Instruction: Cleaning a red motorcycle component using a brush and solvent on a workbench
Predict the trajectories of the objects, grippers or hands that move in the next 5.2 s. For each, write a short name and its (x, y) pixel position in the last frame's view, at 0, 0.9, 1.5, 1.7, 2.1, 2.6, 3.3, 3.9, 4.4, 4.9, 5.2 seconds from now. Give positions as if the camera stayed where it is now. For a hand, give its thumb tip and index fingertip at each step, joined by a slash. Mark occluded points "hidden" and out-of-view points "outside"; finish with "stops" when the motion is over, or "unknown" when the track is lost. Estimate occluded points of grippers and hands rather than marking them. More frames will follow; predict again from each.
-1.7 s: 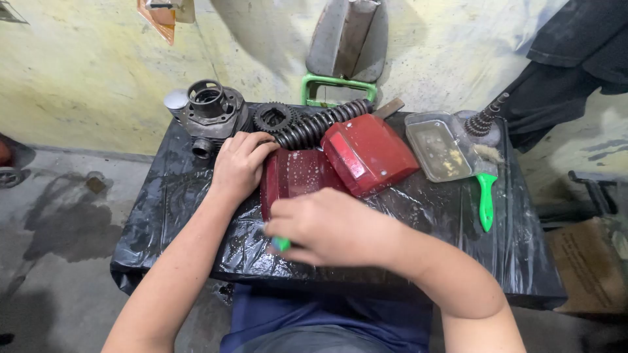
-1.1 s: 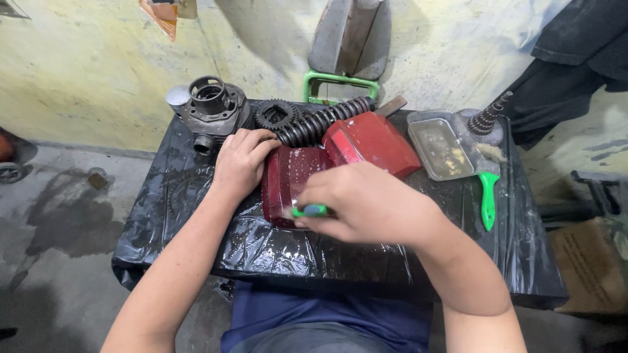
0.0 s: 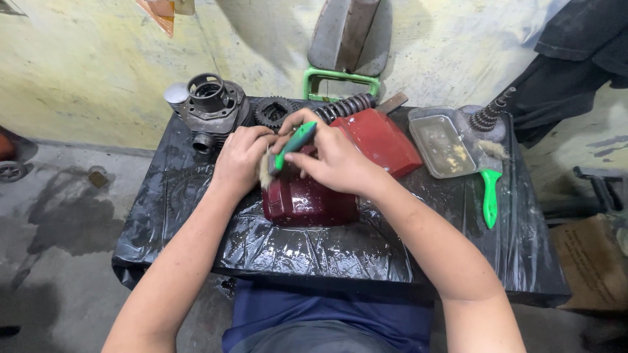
green-handled paintbrush: (286, 153) (281, 148) (308, 178) (308, 167) (312, 130) (328, 188) (337, 135) (332, 139) (333, 161) (374, 182) (373, 185)
dark red tail light cover: (308, 188) (308, 188) (308, 188) (308, 188) (308, 188) (308, 188) (315, 184) (308, 198) (298, 209) (303, 214) (297, 215)
left hand: (264, 145)/(276, 139) (259, 137)/(271, 130) (263, 143)/(278, 142) (268, 144)/(283, 137) (267, 147)/(280, 138) (266, 147)/(281, 140) (296, 185)/(302, 152) (286, 250)/(302, 183) (275, 266)/(299, 179) (333, 185)/(333, 176) (324, 168)/(335, 175)
right hand: (285, 158)/(280, 130) (279, 156)/(278, 140) (304, 178)/(301, 160) (304, 167)/(300, 147) (311, 136)/(307, 130) (321, 194)/(320, 193) (339, 140)/(333, 137) (330, 144)/(329, 142) (338, 162)/(337, 152) (384, 176)/(382, 173) (382, 174)/(379, 177)

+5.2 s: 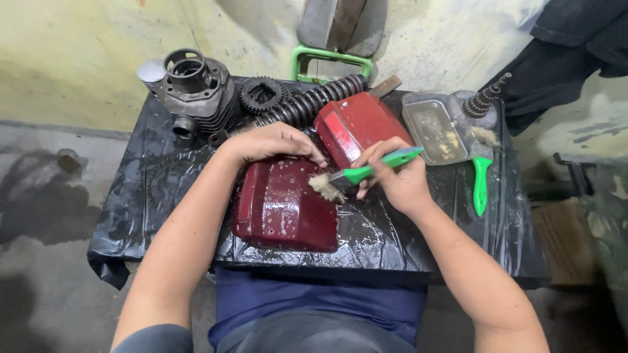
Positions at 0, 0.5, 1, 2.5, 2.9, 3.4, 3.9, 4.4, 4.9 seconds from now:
green-handled paintbrush: (365, 172) (352, 195) (363, 169) (366, 187) (357, 178) (358, 218) (362, 172) (360, 182) (357, 183)
left hand: (314, 152)/(325, 160) (306, 151)/(322, 154) (305, 145)/(313, 156) (311, 146)/(320, 158) (306, 145)/(313, 153) (310, 147)/(320, 159) (305, 145)/(312, 152) stops
right hand: (375, 159)/(371, 163) (352, 190)/(349, 190) (356, 171)/(356, 164) (361, 171)/(360, 181) (347, 174)/(347, 176) (346, 202)/(349, 218) (351, 168)/(348, 166) (351, 176)/(348, 175) (351, 175)/(347, 178)

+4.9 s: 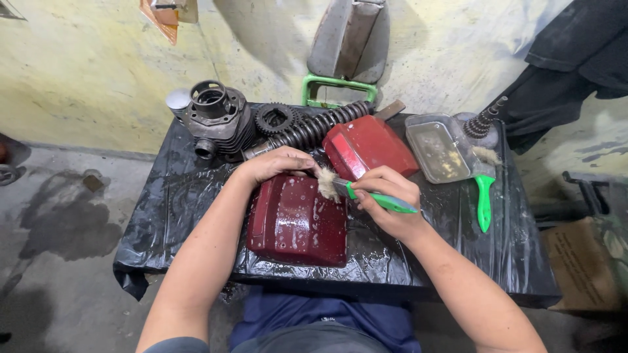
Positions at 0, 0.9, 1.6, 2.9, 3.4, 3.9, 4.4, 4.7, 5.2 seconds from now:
green-handled paintbrush: (363, 194) (372, 190) (360, 205) (359, 224) (367, 196) (373, 191) (365, 199) (366, 189) (363, 211)
right hand: (357, 187)/(353, 189) (365, 177)/(363, 186) (361, 188)/(355, 200) (353, 214)/(347, 223) (361, 187)/(360, 197) (378, 170)/(368, 184) (363, 187)/(366, 194) (360, 182)/(363, 188) (356, 202)/(358, 209)

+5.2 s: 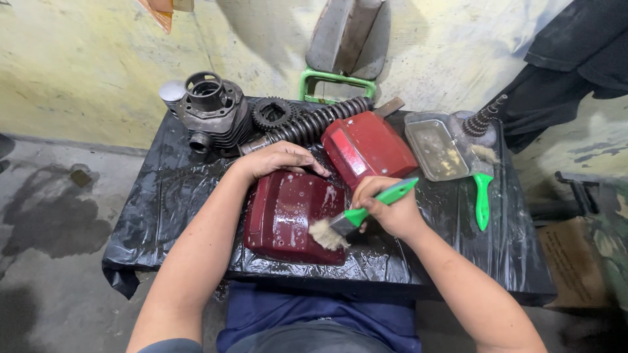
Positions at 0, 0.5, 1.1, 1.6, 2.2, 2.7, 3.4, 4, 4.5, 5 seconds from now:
green-handled paintbrush: (363, 211) (367, 203) (369, 187) (360, 201) (366, 205) (364, 180) (312, 189) (322, 172) (324, 211) (302, 180)
left hand: (315, 160)/(325, 170) (315, 160)/(325, 169) (315, 159)/(322, 167) (315, 159)/(324, 168) (314, 158)/(324, 167) (315, 158)/(324, 167) (305, 159)/(312, 163) (310, 154)/(317, 161) (315, 157)/(321, 165) (310, 150)/(321, 150)
right hand: (357, 201)/(357, 209) (361, 194)/(357, 205) (360, 178)/(361, 184) (356, 202)/(355, 197) (363, 201)/(366, 198) (363, 184)/(369, 162) (309, 188)/(304, 166) (327, 167)/(319, 160) (329, 209)/(317, 203) (310, 183)/(301, 177)

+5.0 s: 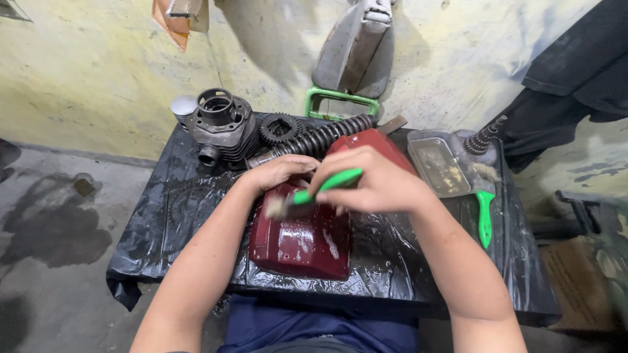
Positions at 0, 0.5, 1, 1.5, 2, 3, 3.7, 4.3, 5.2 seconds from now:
green-handled paintbrush: (310, 194) (322, 171) (305, 242) (316, 185) (300, 236) (309, 230) (311, 209) (313, 190) (309, 214)
right hand: (318, 197)/(309, 191) (325, 176)/(319, 169) (308, 249)/(303, 246) (318, 195)/(312, 187) (304, 245)/(299, 242) (314, 237)/(306, 234) (316, 215)/(304, 211) (318, 197)/(310, 192) (314, 222)/(303, 219)

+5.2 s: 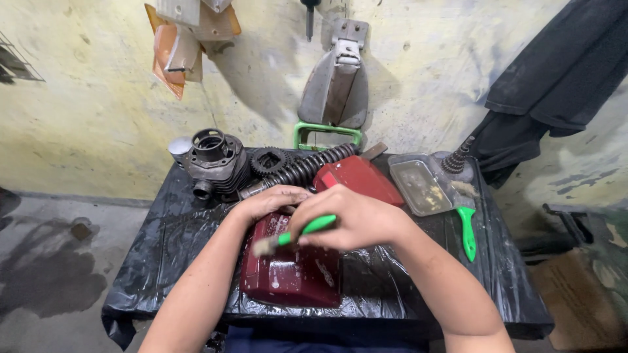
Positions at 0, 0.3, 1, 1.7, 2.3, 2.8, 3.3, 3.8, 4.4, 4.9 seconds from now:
green-handled paintbrush: (291, 235) (291, 246) (294, 238) (331, 230) (316, 232) (328, 248) (299, 298) (309, 264) (332, 218) (332, 238)
dark red tail light cover: (291, 259) (291, 259) (291, 260) (291, 261) (288, 263) (288, 263) (287, 262) (294, 236) stops
left hand: (305, 190)/(315, 194) (305, 194)/(319, 198) (303, 192)/(313, 196) (306, 197)/(319, 201) (307, 198)/(320, 201) (306, 200)/(321, 201) (304, 204)/(321, 203) (297, 200)/(310, 192) (302, 207)/(312, 196) (302, 209)/(313, 197)
right hand: (297, 243)/(286, 240) (296, 252)/(287, 250) (298, 237)/(289, 235) (333, 228)/(326, 226) (322, 238)/(308, 237) (330, 255)/(328, 257) (305, 308)/(301, 309) (315, 274)/(313, 274) (330, 223)/(330, 220) (327, 231)/(328, 234)

